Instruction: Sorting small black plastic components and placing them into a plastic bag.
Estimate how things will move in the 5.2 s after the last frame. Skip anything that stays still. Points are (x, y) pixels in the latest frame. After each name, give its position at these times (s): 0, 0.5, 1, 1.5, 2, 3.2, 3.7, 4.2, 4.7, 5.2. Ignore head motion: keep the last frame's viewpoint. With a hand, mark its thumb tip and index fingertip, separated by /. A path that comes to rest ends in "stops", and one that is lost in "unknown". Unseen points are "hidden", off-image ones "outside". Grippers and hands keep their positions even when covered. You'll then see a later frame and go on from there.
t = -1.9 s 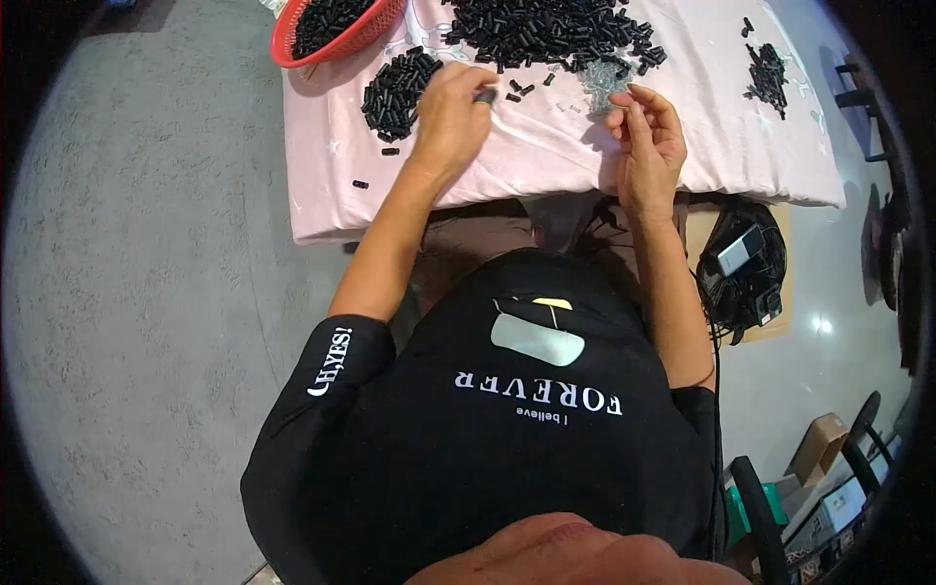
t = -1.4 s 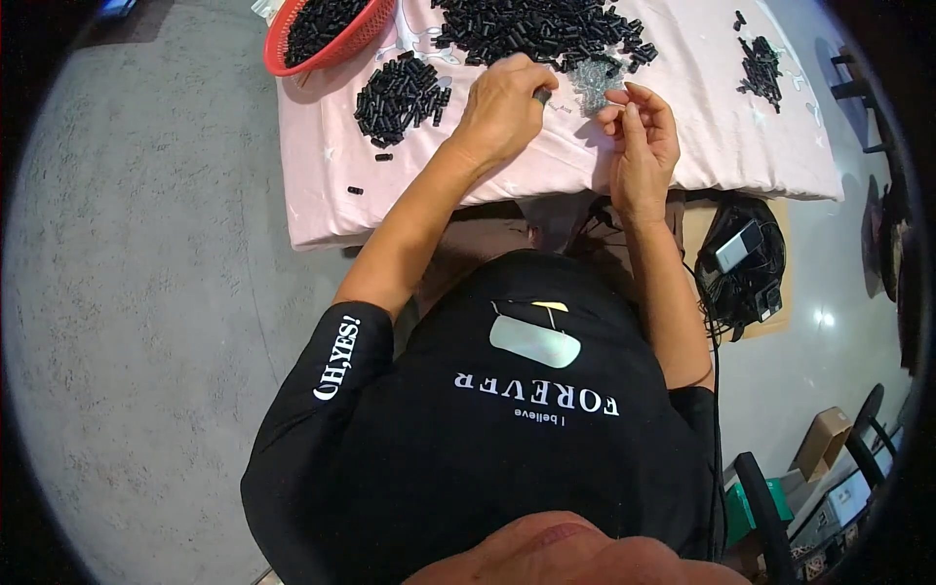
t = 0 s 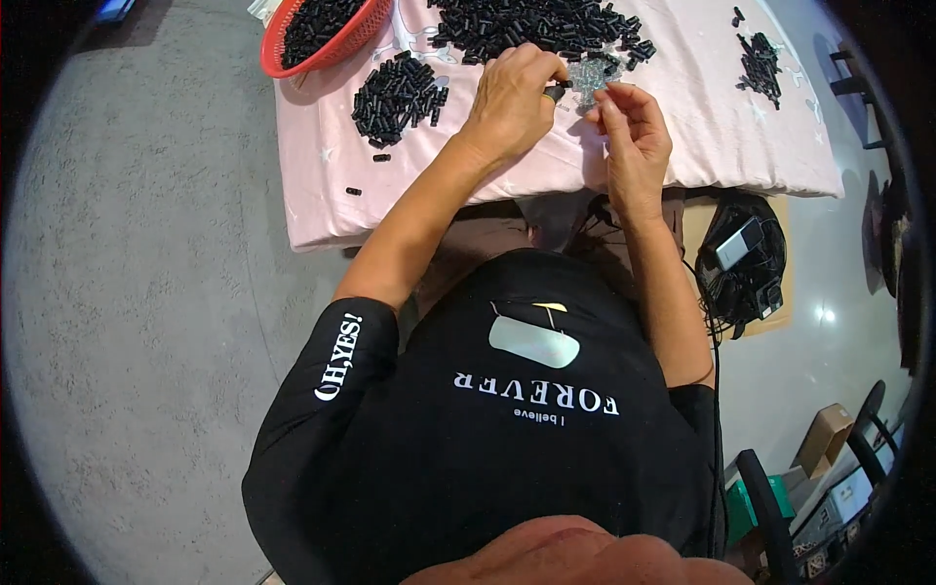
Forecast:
small black plastic cylinder: (565, 83) (589, 97) (588, 97) (588, 99) (585, 102) (585, 104) stops
left hand: (543, 89)/(560, 75) (544, 94)/(558, 75) (536, 101)/(550, 96) (537, 103)/(556, 87) (566, 106)/(571, 94) (531, 99)/(540, 85) (555, 115)/(562, 101) (560, 118)/(559, 112) (573, 120)/(572, 111) (568, 117)/(570, 108)
right hand: (610, 102)/(610, 86) (591, 104)/(594, 96) (597, 104)/(593, 93) (598, 103)/(590, 93) (592, 107)/(584, 95) (595, 108)/(586, 95) (593, 108)/(585, 97) (589, 116)/(580, 106) (594, 116)/(585, 106) (599, 113)/(587, 101)

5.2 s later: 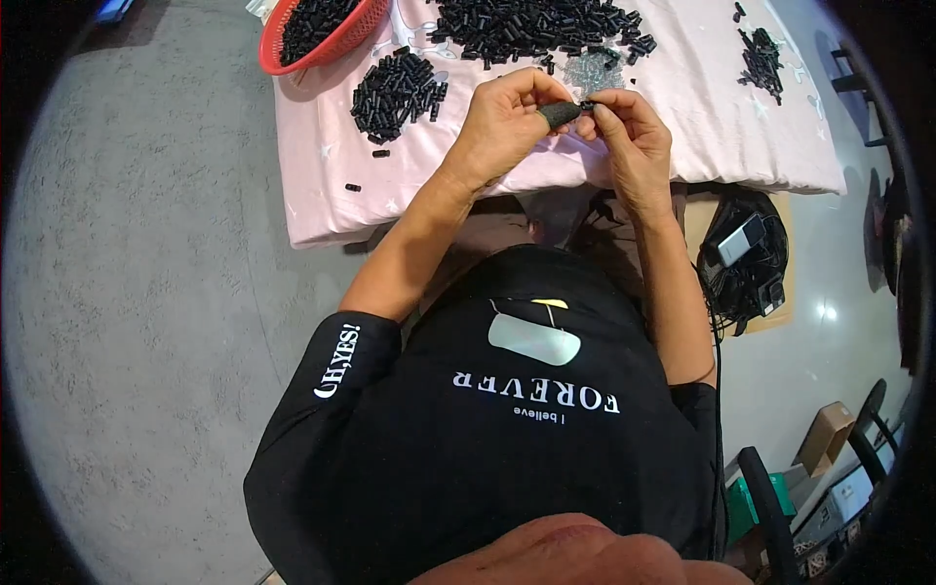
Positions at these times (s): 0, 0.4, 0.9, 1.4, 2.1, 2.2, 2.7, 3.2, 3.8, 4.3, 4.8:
left hand: (568, 111)/(570, 103) (567, 111)/(568, 106) (569, 112)/(570, 105) (574, 128)/(577, 104) (571, 125)/(596, 101) (564, 124)/(598, 102) (571, 127)/(600, 109) (413, 94)/(416, 73) (509, 71)/(529, 58) (530, 68)/(543, 61) (557, 46)/(568, 42)
right hand: (599, 108)/(588, 96) (593, 112)/(583, 100) (594, 109)/(585, 98) (601, 108)/(590, 94) (598, 108)/(595, 83) (597, 109)/(595, 83) (596, 116)/(594, 86) (612, 96)/(605, 77) (621, 83)/(616, 66) (616, 84)/(615, 68) (612, 86)/(611, 70)

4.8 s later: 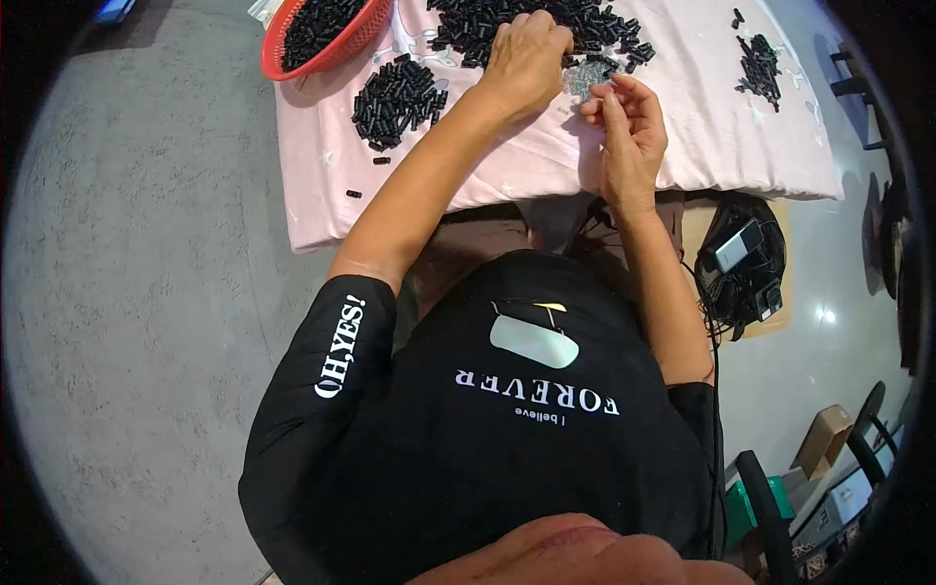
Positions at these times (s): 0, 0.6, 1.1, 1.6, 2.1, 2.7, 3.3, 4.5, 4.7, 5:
left hand: (557, 54)/(568, 49) (556, 96)/(575, 77) (547, 108)/(559, 100) (550, 99)/(567, 83) (547, 100)/(567, 82) (575, 99)/(579, 89) (488, 94)/(498, 83) (560, 111)/(565, 103) (559, 111)/(565, 101) (549, 112)/(562, 101)
right hand: (611, 94)/(610, 79) (585, 100)/(586, 85) (604, 96)/(599, 83) (598, 95)/(591, 85) stops

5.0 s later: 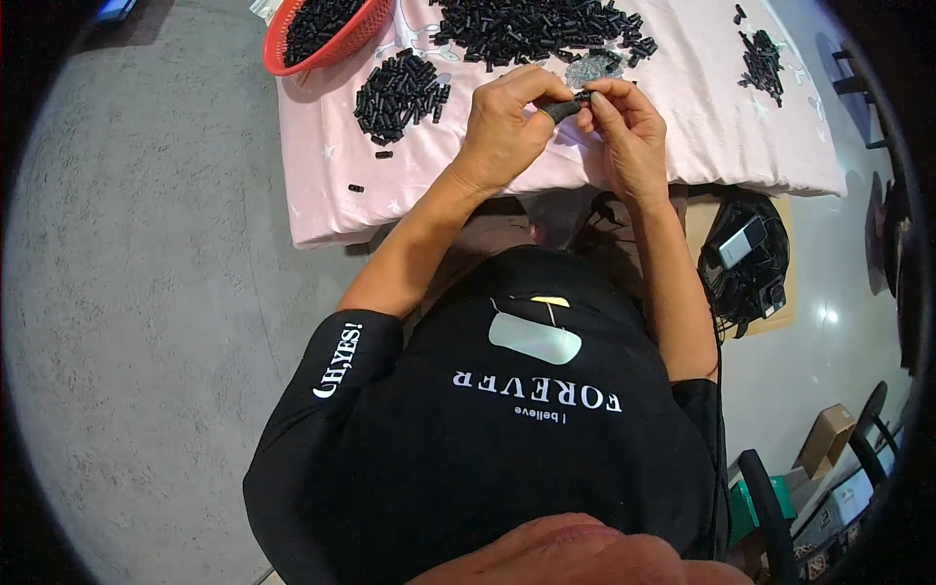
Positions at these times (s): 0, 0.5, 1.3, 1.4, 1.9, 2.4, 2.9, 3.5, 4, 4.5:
left hand: (552, 106)/(564, 95) (548, 112)/(569, 103) (563, 110)/(573, 98) (560, 109)/(573, 94) (548, 111)/(592, 92) (564, 117)/(591, 98) (409, 98)/(418, 77) (533, 73)/(550, 63) (530, 85)/(545, 76) (546, 100)/(556, 88)
right hand: (594, 97)/(585, 87) (592, 101)/(583, 87) (593, 101)/(584, 88) (592, 102)/(583, 89) (594, 101)/(595, 80) (594, 107)/(594, 80) (612, 92)/(610, 76) (614, 93)/(611, 77) (599, 92)/(598, 79) (572, 99)/(571, 89)

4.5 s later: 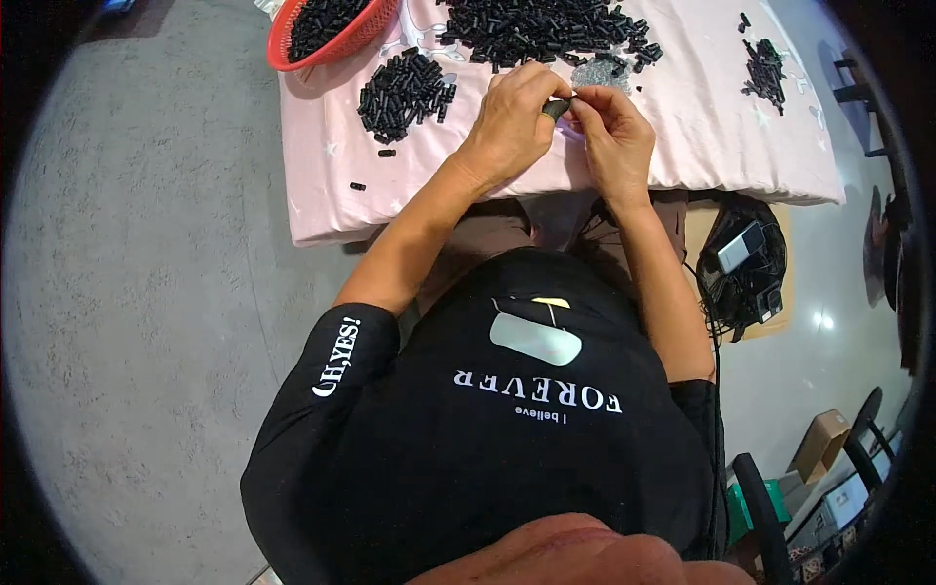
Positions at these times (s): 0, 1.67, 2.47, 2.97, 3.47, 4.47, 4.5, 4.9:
small black plastic cylinder: (570, 99) (587, 95) (585, 101) (588, 101) (595, 98) (590, 101) stops
left hand: (551, 102)/(561, 91) (537, 98)/(556, 87) (554, 100)/(571, 88) (567, 100)/(574, 87) (556, 98)/(556, 89) (561, 105)/(574, 96) stops
right hand: (576, 102)/(575, 92) (599, 98)/(588, 90) (595, 100)/(583, 95) (595, 100)/(583, 96) (605, 96)/(592, 92) (600, 98)/(586, 94) stops

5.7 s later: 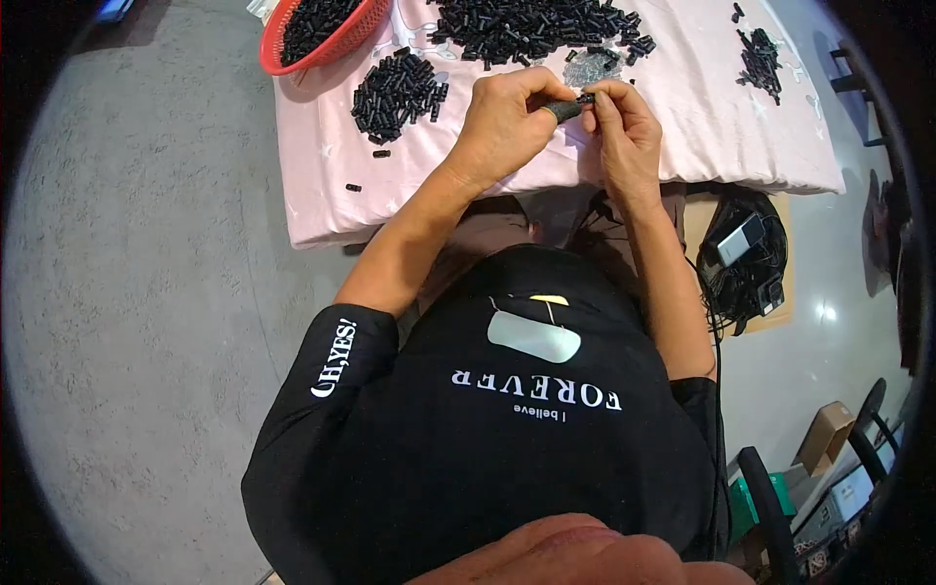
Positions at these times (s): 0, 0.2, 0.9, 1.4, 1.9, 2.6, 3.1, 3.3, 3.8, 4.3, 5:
small black plastic cylinder: hidden hidden hidden hidden hidden hidden hidden hidden (534, 93) (584, 92) (597, 88)
left hand: (554, 109)/(570, 98) (552, 109)/(571, 97) (554, 113)/(572, 101) (571, 115)/(578, 95) (560, 117)/(591, 94) (521, 100)/(533, 81) (436, 80)/(446, 63) (454, 69)/(467, 55) (515, 100)/(523, 86) (537, 92)/(551, 81) (519, 71)/(536, 58)
right hand: (599, 94)/(585, 90) (596, 97)/(583, 91) (591, 97)/(577, 93) (592, 97)/(580, 90) (595, 97)/(591, 85) (597, 95)/(582, 81) (595, 95)/(583, 79) (590, 100)/(580, 84) (574, 106)/(572, 89) (593, 98)/(586, 90) (606, 93)/(597, 83)

